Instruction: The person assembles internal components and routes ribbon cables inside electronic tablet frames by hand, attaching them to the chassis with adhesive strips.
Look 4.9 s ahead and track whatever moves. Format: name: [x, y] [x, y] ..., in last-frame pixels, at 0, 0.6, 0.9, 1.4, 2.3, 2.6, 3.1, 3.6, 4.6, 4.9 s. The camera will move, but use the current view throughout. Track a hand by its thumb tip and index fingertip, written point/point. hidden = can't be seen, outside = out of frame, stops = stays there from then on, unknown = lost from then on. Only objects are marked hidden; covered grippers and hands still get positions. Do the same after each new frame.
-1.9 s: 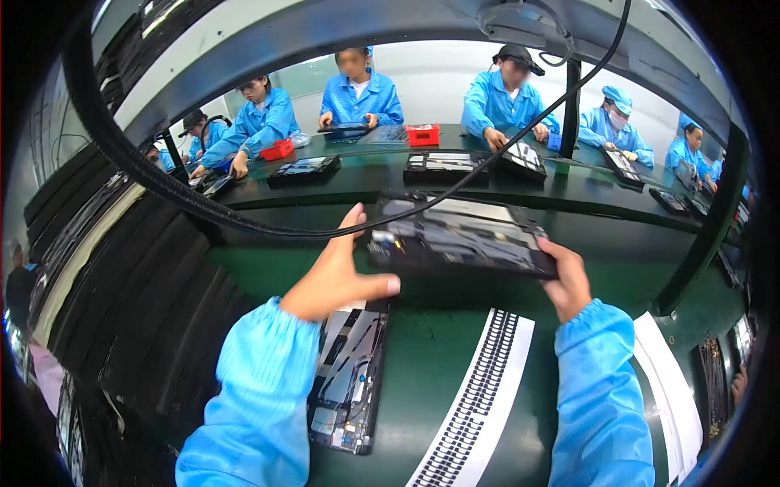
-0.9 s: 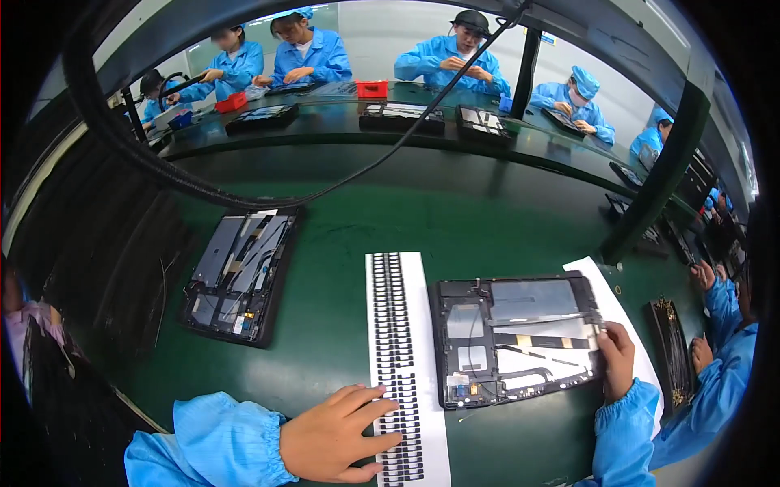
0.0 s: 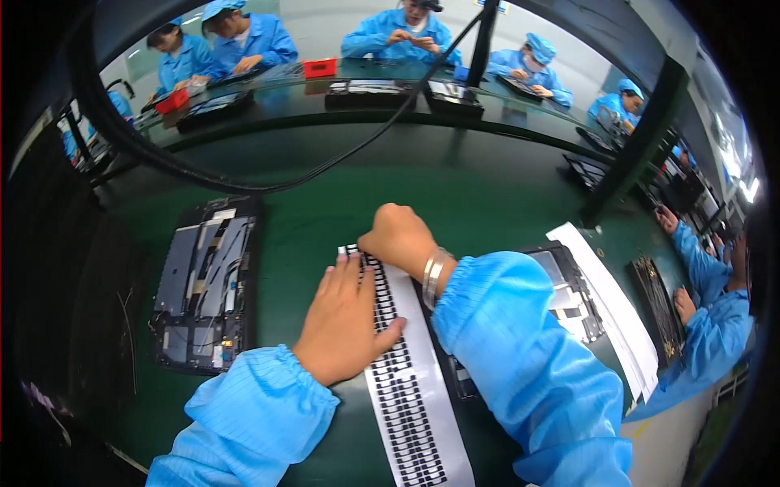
open tablet chassis on foam pad: [555, 298] [555, 298] [508, 311] [506, 313] [505, 317] [505, 311] [563, 301] [563, 301] [522, 304] [524, 301]
white sheet of black adhesive strips: [406, 371] [386, 327] [386, 327] [386, 327] [386, 327] [386, 327] [403, 356] [395, 373] [380, 287] [380, 287]
left hand: [395, 321]/[368, 265] [483, 418]/[506, 397] [483, 416]/[503, 399] [487, 418]/[508, 395] [494, 431]/[507, 406] [500, 415]/[521, 394] [398, 304]/[373, 254] [389, 304]/[372, 257] [535, 393]/[556, 368] [543, 397]/[560, 368]
right hand: [370, 242]/[376, 240] [589, 367]/[589, 366] [539, 386]/[545, 383] [539, 382]/[547, 379] [542, 385]/[546, 374] [544, 378]/[545, 365] [379, 239]/[386, 237] [373, 227]/[379, 225] [584, 362]/[590, 359] [583, 363]/[585, 360]

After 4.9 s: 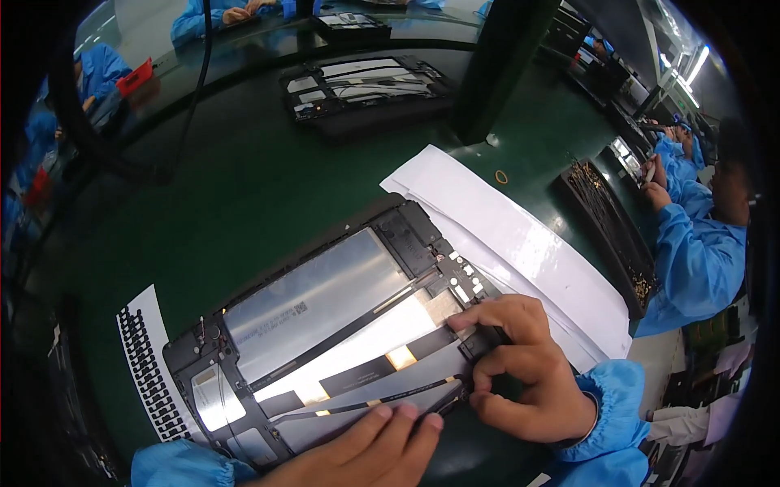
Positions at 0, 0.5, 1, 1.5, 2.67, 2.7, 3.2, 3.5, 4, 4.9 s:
open tablet chassis on foam pad: [335, 338] [334, 340] [341, 340] [337, 329] [78, 393] [78, 391] [67, 393] stops
open tablet chassis on foam pad: [366, 89] [366, 89] [366, 89] [366, 89] [366, 89] [366, 89] [366, 89] [233, 126] [209, 103] [335, 374]
left hand: outside/[426, 442] [434, 469]/[455, 417] [415, 461]/[449, 428] [267, 304]/[253, 269] [74, 408]/[65, 396] [76, 408]/[65, 397] unknown
right hand: [484, 403]/[489, 395] [490, 407]/[486, 391] [489, 396]/[490, 391] [424, 451]/[436, 429] [92, 404]/[87, 354] [93, 407]/[87, 355] [89, 339]/[100, 301] [329, 123]/[342, 123] [283, 89]/[325, 86] [472, 320]/[497, 254]

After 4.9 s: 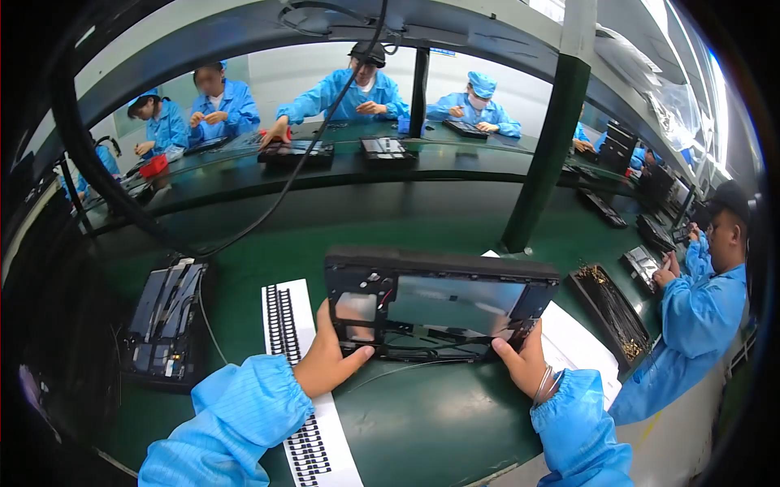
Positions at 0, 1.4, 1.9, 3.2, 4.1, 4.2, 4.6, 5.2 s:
open tablet chassis on foam pad: [436, 310] [429, 339] [429, 339] [415, 358] [420, 363] [419, 362] [425, 362] [432, 357]
white sheet of black adhesive strips: [302, 384] [315, 392] [310, 396] [308, 355] [308, 355] [308, 355] [308, 355] [313, 386]
left hand: [367, 350]/[338, 295] [316, 344]/[309, 322] [310, 338]/[305, 316] [393, 475]/[410, 461] [412, 460]/[424, 442] [409, 458]/[424, 438] [423, 451]/[435, 429] [302, 350]/[286, 315]
right hand: [498, 340]/[515, 307] [305, 300]/[314, 298] [291, 289]/[298, 285] [463, 424]/[468, 417] [463, 428]/[469, 418] [459, 430]/[463, 418] [461, 422]/[458, 411] [312, 295]/[315, 297]

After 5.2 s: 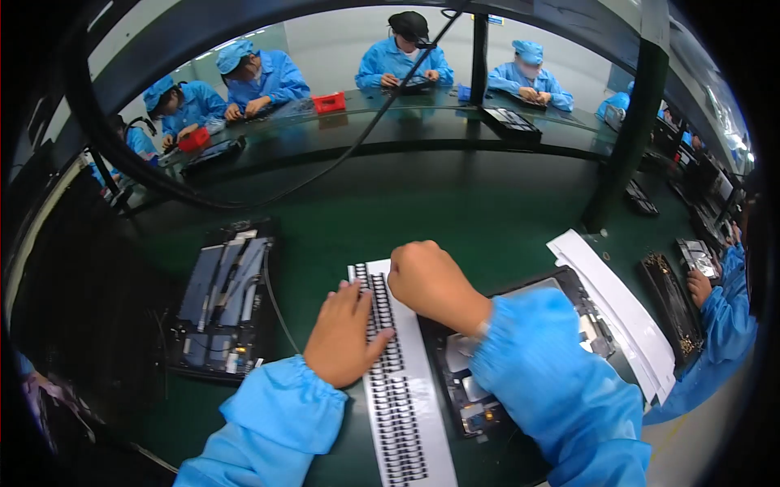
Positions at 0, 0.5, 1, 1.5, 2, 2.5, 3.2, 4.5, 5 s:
open tablet chassis on foam pad: [524, 341] [524, 341] [524, 341] [519, 338] [516, 333] [513, 335] [513, 335] [508, 347] [515, 345]
white sheet of black adhesive strips: [396, 371] [397, 386] [393, 377] [388, 321] stops
left hand: [384, 332]/[366, 293] [382, 324]/[369, 283] [381, 347]/[384, 307] [528, 428]/[552, 400] [519, 384]/[540, 358] [561, 419]/[574, 392] [562, 419]/[571, 393] [487, 318]/[477, 288] [489, 315]/[475, 287]
right hand: [399, 272]/[400, 274] [374, 265]/[380, 265] [615, 301]/[615, 305] [605, 371]/[607, 366] [591, 379]/[594, 377] [591, 383]/[594, 376] [592, 387]/[594, 375] [531, 428]/[535, 421] [533, 413]/[544, 415]

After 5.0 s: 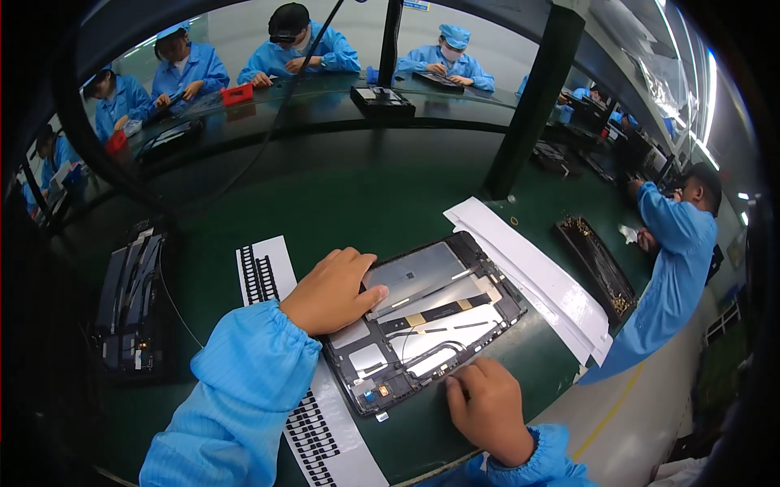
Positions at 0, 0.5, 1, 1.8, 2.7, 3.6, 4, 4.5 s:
open tablet chassis on foam pad: [420, 319] [437, 327] [469, 284] [423, 271] [256, 249] [123, 286] [130, 295] [129, 298]
left hand: [382, 289]/[367, 263] [403, 327]/[368, 288] [395, 340]/[358, 264] [373, 338]/[316, 262] [236, 309]/[195, 262] [102, 301]/[102, 284] [95, 297]/[105, 289] [94, 297]/[111, 278]
right hand: [448, 389]/[460, 390] [476, 398]/[488, 363] [499, 359]/[504, 324] [501, 324]/[478, 277] [377, 234]/[351, 201] [152, 282]/[164, 252] [163, 294]/[180, 264] [148, 248]/[184, 227]

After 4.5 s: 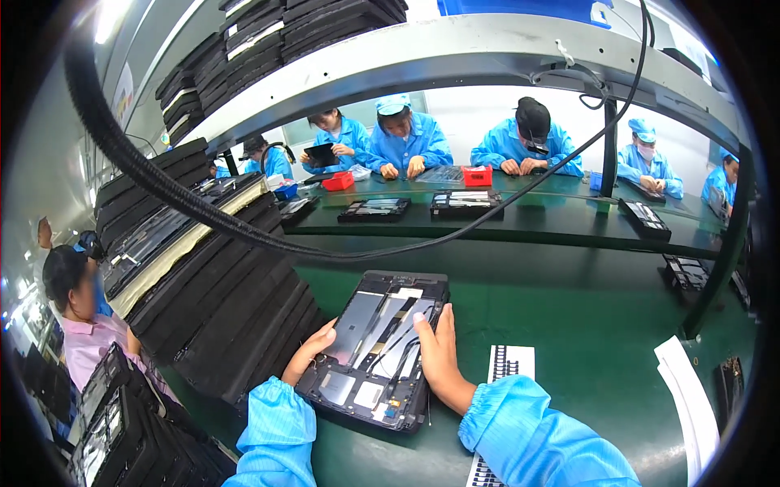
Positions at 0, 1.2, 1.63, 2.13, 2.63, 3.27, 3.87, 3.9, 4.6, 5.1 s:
open tablet chassis on foam pad: [689, 273] [689, 273] [689, 273] [689, 273] [689, 273] [689, 273] [689, 273] [689, 273] [632, 278] [672, 320]
left hand: [335, 331]/[352, 318] [328, 334]/[339, 313] [318, 319]/[338, 302] [274, 332]/[301, 321] [317, 393]/[294, 368] [298, 373]/[295, 347] [580, 423]/[597, 400] [588, 400]/[599, 378] [590, 271]/[583, 277] [562, 361]/[549, 320]
right hand: [417, 316]/[446, 304] [428, 351]/[439, 324] [425, 320]/[447, 304] [442, 274]/[454, 271] [414, 265]/[415, 278] [423, 272]/[440, 269] [651, 314]/[659, 308] [655, 312]/[663, 306] [646, 280]/[655, 289] [665, 360]/[670, 349]

